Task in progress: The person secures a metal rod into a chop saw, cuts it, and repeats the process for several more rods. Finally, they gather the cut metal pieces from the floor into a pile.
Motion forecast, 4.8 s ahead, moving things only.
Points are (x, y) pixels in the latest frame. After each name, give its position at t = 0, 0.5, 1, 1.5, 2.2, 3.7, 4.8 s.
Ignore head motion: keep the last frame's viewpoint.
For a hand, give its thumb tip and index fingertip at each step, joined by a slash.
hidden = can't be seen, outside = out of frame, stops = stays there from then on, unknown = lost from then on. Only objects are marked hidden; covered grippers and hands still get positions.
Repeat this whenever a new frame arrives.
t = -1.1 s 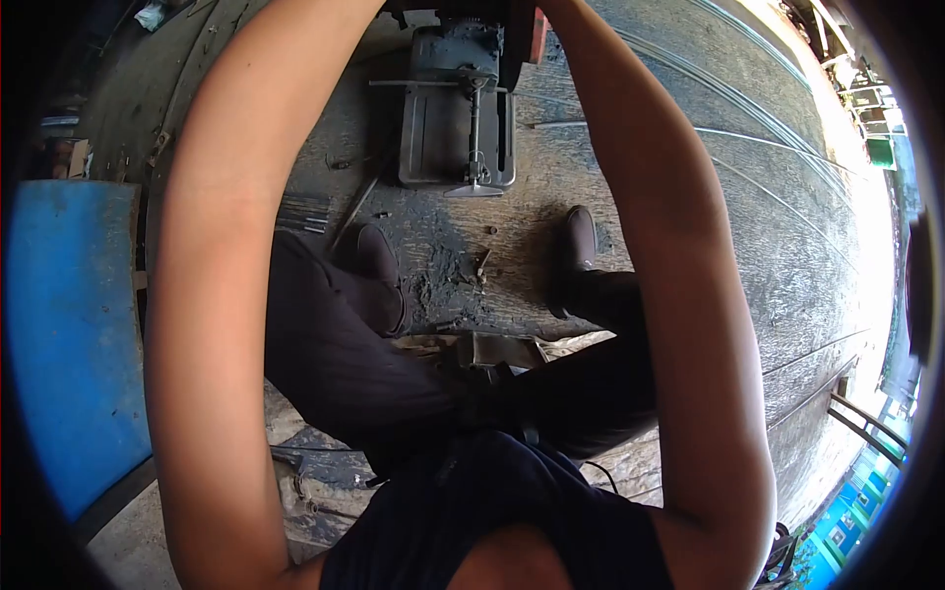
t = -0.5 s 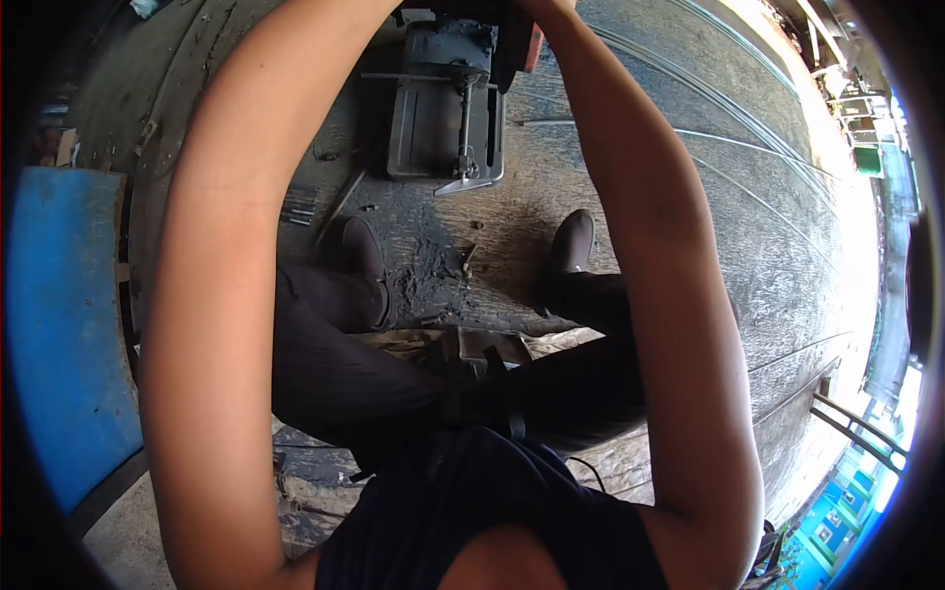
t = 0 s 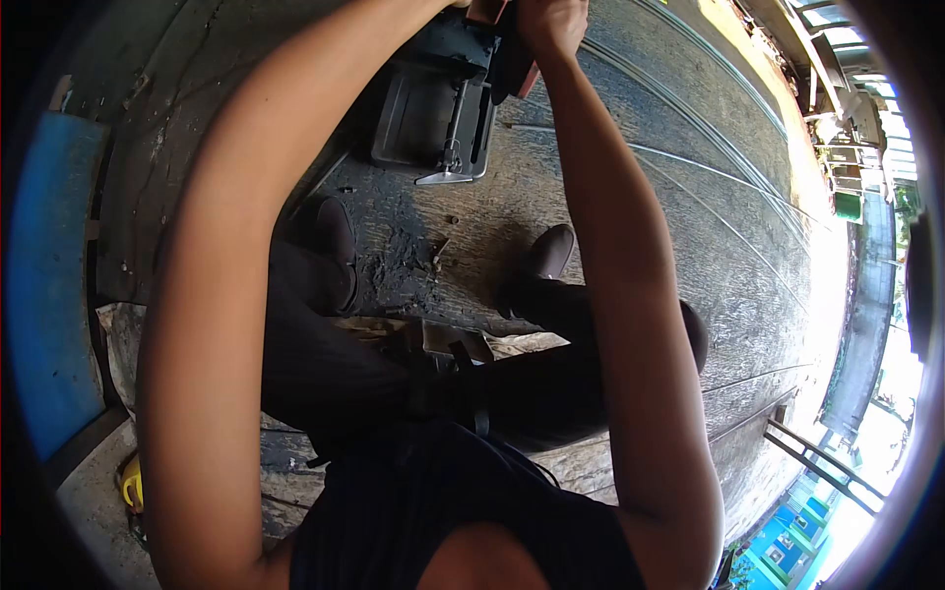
chop saw with orange handle and guard: (495, 29) (488, 22) (488, 30) (488, 37) (486, 41) (483, 54) (483, 57)
left hand: outside (509, 25)/(500, 39) (502, 50)/(492, 64) (501, 59)/(488, 75) (499, 61)/(490, 73) (493, 60)/(482, 80) (490, 61)/(478, 83)
right hand: outside (518, 24)/outside (515, 46)/(555, 13) (513, 51)/(551, 19) (510, 53)/(549, 22) (506, 60)/(546, 23) (502, 63)/(539, 25)

